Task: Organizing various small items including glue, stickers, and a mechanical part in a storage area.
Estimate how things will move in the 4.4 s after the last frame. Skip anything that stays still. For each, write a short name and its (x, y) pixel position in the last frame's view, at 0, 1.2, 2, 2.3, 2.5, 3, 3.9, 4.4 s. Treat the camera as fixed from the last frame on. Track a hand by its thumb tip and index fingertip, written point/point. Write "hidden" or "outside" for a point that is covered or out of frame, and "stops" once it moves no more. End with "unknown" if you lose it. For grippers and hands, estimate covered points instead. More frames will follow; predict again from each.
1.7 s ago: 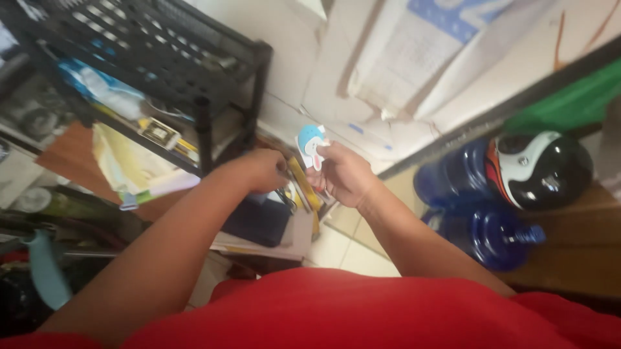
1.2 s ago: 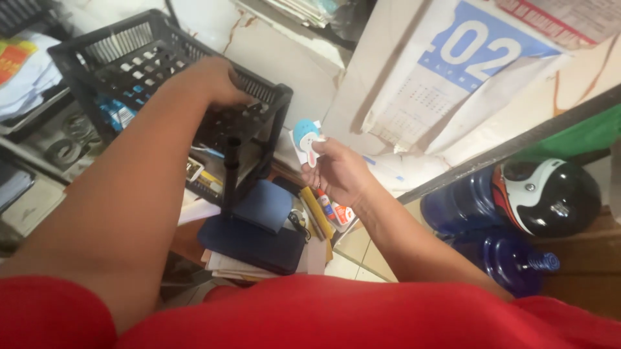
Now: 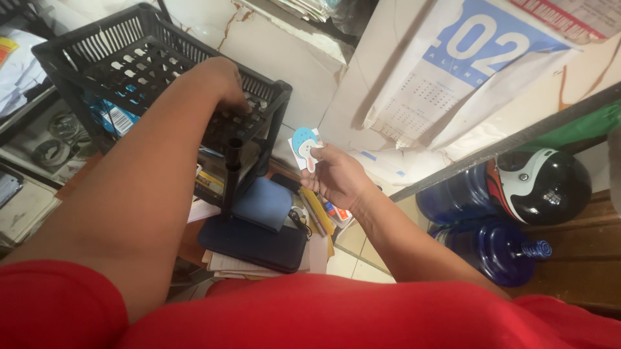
blue and white bunny sticker: (306, 147) (305, 162) (298, 170) (297, 168) (298, 166) (298, 164) (291, 176) (298, 189)
small strip of staples: hidden (240, 196) (251, 211) (251, 236) stops
left hand: (246, 112)/(233, 104) (246, 201)/(236, 192) (255, 218)/(245, 203) (267, 168)/(263, 173) (244, 97)/(241, 87) (261, 111)/(257, 107) (272, 231)/(268, 230) (265, 210)/(266, 208)
right hand: (314, 150)/(307, 150) (314, 163)/(306, 167) (305, 171)/(302, 173) (305, 169)/(300, 169) (306, 169)/(302, 167) (306, 167)/(304, 167) (298, 177)/(295, 179) (305, 188)/(301, 192)

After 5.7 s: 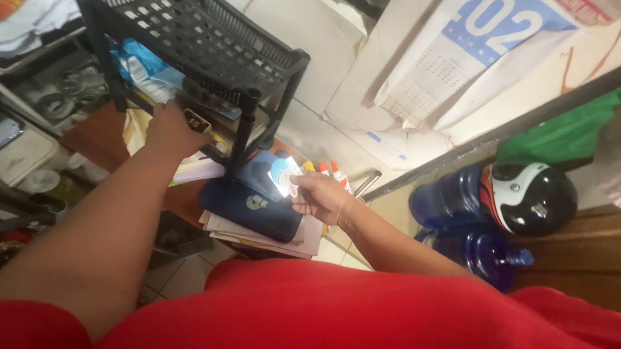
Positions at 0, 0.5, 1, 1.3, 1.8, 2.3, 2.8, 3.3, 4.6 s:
blue and white bunny sticker: (285, 175) (292, 164) (295, 176) (288, 180) (291, 181) (333, 209) (469, 270) (563, 325) outside
small black and gold box marked 48: (197, 121) (162, 154) (227, 206) (227, 197) (241, 201) (230, 206) (221, 210) stops
left hand: (212, 139)/(177, 108) (186, 155)/(145, 140) (238, 215)/(221, 190) (241, 211)/(221, 181) (254, 205)/(236, 189) (289, 211)/(282, 188) (424, 291)/(417, 260) (503, 306)/(485, 280) outside
right hand: (293, 179)/(294, 182) (298, 166)/(295, 170) (303, 176)/(301, 178) (296, 182)/(295, 183) (297, 182)/(295, 185) (339, 212)/(337, 214) (479, 279)/(472, 276) (576, 340)/(564, 328) outside

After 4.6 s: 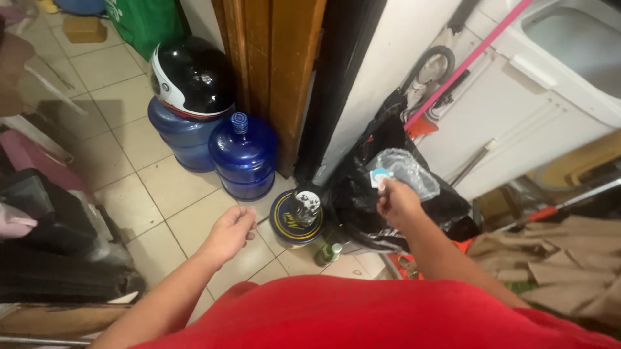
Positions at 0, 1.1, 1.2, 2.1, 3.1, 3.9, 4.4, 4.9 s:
left hand: (254, 212)/(256, 214) (200, 236)/(207, 242) (161, 258)/(170, 262) outside outside outside outside outside
right hand: (384, 180)/(383, 184) (279, 234)/(280, 233) (246, 259)/(242, 242) outside outside outside outside outside

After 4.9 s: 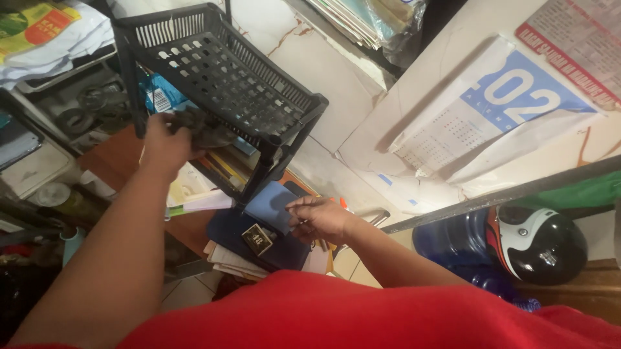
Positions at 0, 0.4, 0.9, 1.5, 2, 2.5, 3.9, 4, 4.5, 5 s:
round finned metal part: (202, 130) (179, 166) (268, 229) (325, 199) (339, 192) (341, 195) (322, 180) (325, 189) (348, 207) (343, 218)
left hand: (188, 128)/(176, 115) (140, 158)/(147, 148) (242, 225)/(251, 201) (277, 218)/(270, 208) (281, 219)/(276, 212) (334, 209)/(329, 193) (314, 192)/(300, 182) (322, 202)/(314, 191) (284, 227)/(278, 217) (294, 238)/(287, 228)
right hand: (293, 210)/(288, 209) (295, 211)/(288, 210) (298, 220)/(284, 222) (346, 203)/(342, 192) (360, 200)/(356, 188) (361, 201)/(354, 184) (348, 187)/(339, 164) (346, 194)/(338, 172) (368, 214)/(365, 204) (361, 224)/(356, 211)

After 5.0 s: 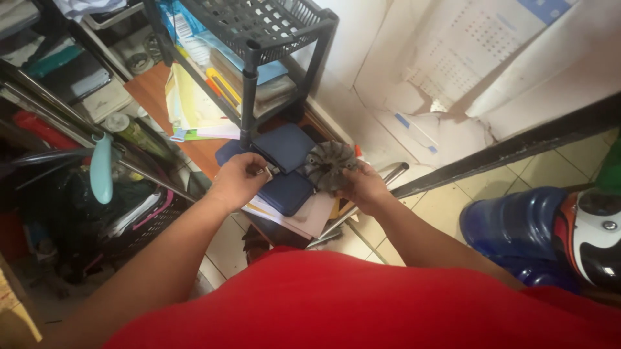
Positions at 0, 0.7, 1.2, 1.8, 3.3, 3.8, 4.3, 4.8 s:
round finned metal part: (331, 166) (326, 175) (321, 184) (319, 185) hidden hidden hidden hidden
blue Doraemon Kids envelope: (247, 64) (247, 64) (223, 80) (208, 90) (255, 199) (301, 195) (300, 199) (304, 200)
metal paper clip: hidden hidden hidden hidden (238, 170) (184, 51) hidden hidden
left hand: (267, 176)/(262, 167) (231, 152)/(230, 143) (233, 96)/(209, 90) (206, 76)/(178, 95) (246, 184)/(246, 179) (178, 56)/(165, 51) (186, 55)/(170, 39) (178, 47)/(180, 46)
right hand: (345, 170)/(345, 158) (338, 178)/(351, 163) (334, 184)/(356, 160) (327, 180)/(346, 154) (287, 180)/(279, 176) (311, 183)/(320, 177) (308, 191)/(329, 169) (300, 177)/(309, 159)

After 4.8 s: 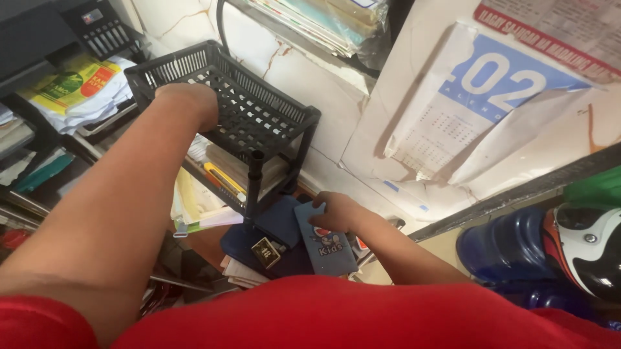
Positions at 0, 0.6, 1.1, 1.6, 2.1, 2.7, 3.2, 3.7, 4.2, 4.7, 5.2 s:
left hand: (200, 117)/(200, 116) (221, 92)/(214, 85) (234, 111)/(227, 103) (223, 158)/(217, 148) (259, 148)/(257, 135) (281, 137)/(283, 131) (276, 132)/(283, 129) (275, 129)/(283, 123) (274, 134)/(279, 125) (273, 130)/(284, 128) (286, 137)/(293, 141)
right hand: (312, 221)/(317, 203) (289, 203)/(288, 193) (287, 202)/(284, 196) (291, 186)/(285, 193) (274, 130)/(272, 123) (280, 128)/(281, 121) (279, 124)/(282, 121) (277, 120)/(278, 116) (279, 122)/(281, 114) (277, 121)/(279, 117) (278, 122)/(284, 125)

